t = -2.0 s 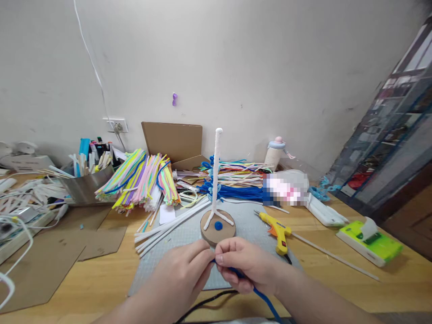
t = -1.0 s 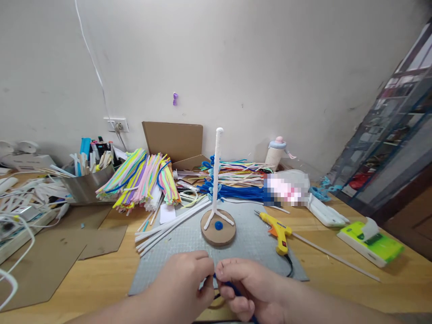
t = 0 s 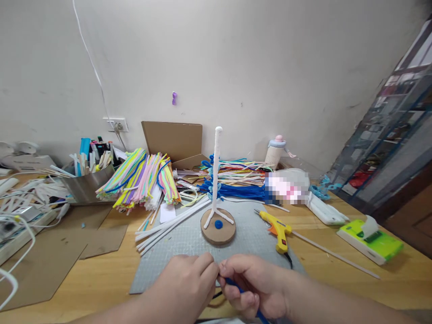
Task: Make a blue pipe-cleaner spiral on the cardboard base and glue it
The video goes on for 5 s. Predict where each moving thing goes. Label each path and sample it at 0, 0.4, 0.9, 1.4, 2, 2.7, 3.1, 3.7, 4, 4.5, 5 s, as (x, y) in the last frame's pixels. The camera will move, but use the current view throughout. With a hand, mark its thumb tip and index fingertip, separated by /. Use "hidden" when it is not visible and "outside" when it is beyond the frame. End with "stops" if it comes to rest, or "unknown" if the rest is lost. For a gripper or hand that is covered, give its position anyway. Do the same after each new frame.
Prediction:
long blue pipe-cleaner strand: (223, 279) (220, 287) (216, 275) (216, 284) (215, 280) (210, 281) (209, 274) (219, 258) (210, 250) (203, 247) (209, 248)
left hand: (211, 280)/(214, 283) (209, 288)/(209, 299) (215, 281)/(216, 285) (207, 289)/(206, 293) (210, 285)/(210, 289) (178, 297)/(177, 303) (215, 285)/(218, 261) (221, 263)/(219, 272) (208, 252)/(206, 266) (202, 247)/(201, 262) (209, 246)/(206, 252)
right hand: (225, 275)/(225, 283) (225, 288)/(224, 292) (222, 281)/(226, 283) (223, 294)/(229, 295) (218, 286)/(219, 283) (240, 267)/(243, 277) (225, 272)/(228, 281) (227, 252)/(232, 262) (231, 183)/(230, 184) (220, 168)/(220, 168) (264, 145)/(253, 142)

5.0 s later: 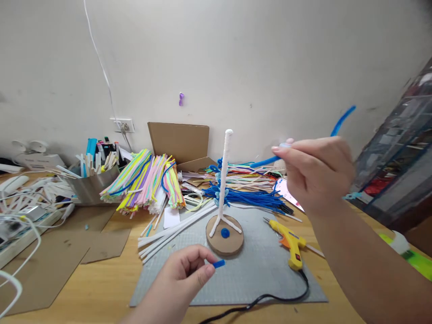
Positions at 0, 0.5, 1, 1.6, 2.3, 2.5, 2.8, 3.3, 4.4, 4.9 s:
long blue pipe-cleaner strand: (217, 265) (216, 261) (224, 282) (220, 269) (220, 265) (220, 266) (211, 279) (212, 279) (222, 295) (220, 300)
blue pipe cleaner: (304, 148) (227, 269) (232, 289) (226, 273) (225, 271) (241, 305) (245, 307) outside outside hidden
left hand: (218, 264)/(214, 267) (224, 267)/(215, 260) (231, 288)/(221, 282) (227, 274)/(219, 270) (226, 269)/(219, 267) (228, 271)/(218, 268) (223, 273)/(223, 279) (214, 283)/(230, 274) (213, 299)/(216, 308) (215, 305)/(214, 307)
right hand: (283, 151)/(271, 147) (231, 280)/(236, 298) (231, 302)/(235, 315) (222, 275)/(219, 279) (224, 271)/(220, 275) (224, 272)/(220, 279) (223, 264)/(226, 282) (222, 272)/(227, 283) (226, 295)/(228, 303) (229, 312)/(233, 319)

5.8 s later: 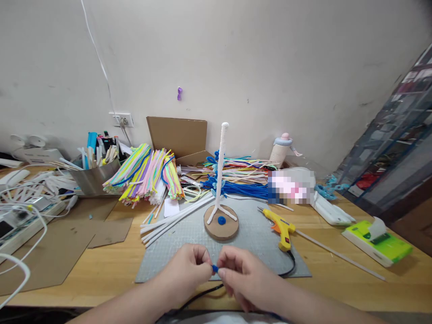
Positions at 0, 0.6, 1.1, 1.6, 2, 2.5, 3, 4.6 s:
long blue pipe-cleaner strand: (214, 268) (215, 267) (211, 274) (216, 272) (212, 279) (215, 272) (218, 249) (212, 234)
left hand: (211, 270)/(207, 270) (206, 270)/(209, 276) (212, 280)/(214, 280) (206, 276)/(212, 278) (206, 279)/(208, 281) (203, 286)/(208, 254) (225, 250)/(223, 247) (215, 234)/(212, 237)
right hand: (223, 274)/(221, 277) (218, 271)/(222, 269) (226, 280)/(227, 281) (220, 276)/(223, 270) (227, 283)/(223, 286) (232, 261)/(233, 271) (226, 247)/(232, 255) (223, 235)/(225, 249)

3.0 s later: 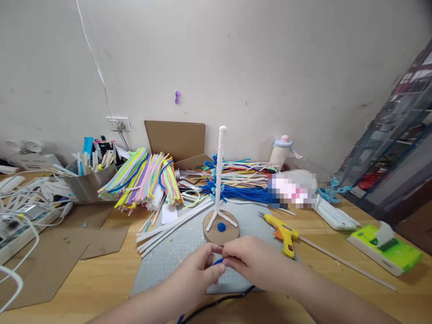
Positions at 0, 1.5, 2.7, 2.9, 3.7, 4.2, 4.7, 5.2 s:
long blue pipe-cleaner strand: (218, 262) (211, 247) (215, 253) (216, 253) (218, 252) (206, 277) (203, 274) (215, 280)
blue pipe cleaner: hidden (219, 245) (220, 257) (220, 257) (252, 310) (260, 317) (252, 312) (245, 309)
left hand: (225, 263)/(223, 259) (214, 247)/(211, 250) (217, 254)/(213, 251) (219, 255)/(215, 252) (210, 273)/(226, 262) (210, 278)/(219, 275) (211, 273)/(210, 279) (207, 279)/(209, 290)
right hand: (227, 259)/(233, 268) (223, 249)/(225, 264) (218, 258)/(220, 264) (218, 258)/(218, 266) (219, 253)/(223, 265) (213, 270)/(224, 275) (213, 274)/(222, 277) (217, 274)/(217, 289)

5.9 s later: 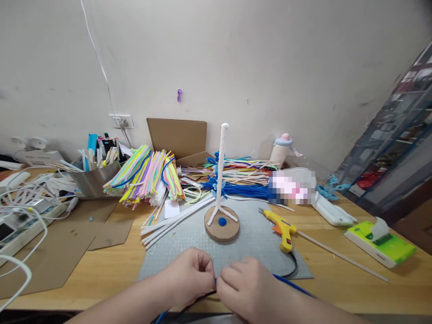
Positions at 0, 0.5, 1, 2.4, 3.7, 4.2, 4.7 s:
long blue pipe-cleaner strand: (215, 282) (217, 283) (220, 270) (221, 274) (220, 266) (223, 258) (209, 241)
left hand: (208, 287)/(210, 288) (212, 286)/(210, 286) (208, 276)/(213, 280) (215, 275)/(213, 282) (221, 274)/(224, 262) (217, 264)/(217, 273) (212, 241)/(210, 250)
right hand: (224, 299)/(228, 301) (226, 298)/(232, 299) (225, 271)/(229, 271) (226, 278)/(231, 285) (238, 261)/(239, 270) (231, 248)/(235, 255) (238, 189)/(236, 199)

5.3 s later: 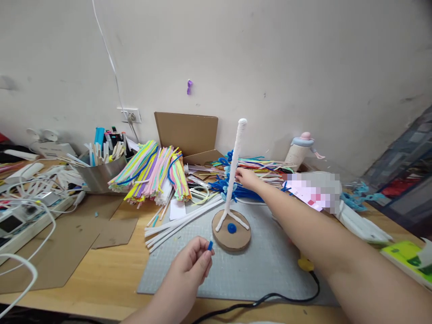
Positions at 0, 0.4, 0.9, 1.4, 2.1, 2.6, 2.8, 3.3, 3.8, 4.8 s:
long blue pipe-cleaner strand: (210, 246) (215, 248) (234, 273) (233, 275) (234, 266) (221, 282) (218, 281) (229, 285) (221, 291) (229, 293)
blue pipe cleaner: hidden (331, 161) (263, 312) (238, 279) outside outside outside (257, 313) (257, 316) (257, 320)
left hand: (216, 248)/(211, 254) (220, 250)/(217, 250) (242, 278)/(230, 270) (238, 281)/(231, 281) (223, 284)/(236, 287) (231, 288)/(241, 290) (221, 282)/(231, 285) (218, 288)/(226, 293) (211, 291)/(216, 298) (213, 294)/(221, 301)
right hand: (234, 177)/(235, 175) (265, 154)/(257, 156) (238, 272)/(236, 273) (236, 274)/(239, 286) (235, 268)/(239, 277) (231, 284)/(234, 285) (228, 281)/(235, 284) (233, 287)/(233, 293) (230, 312)/(237, 316) (235, 297)/(231, 291)

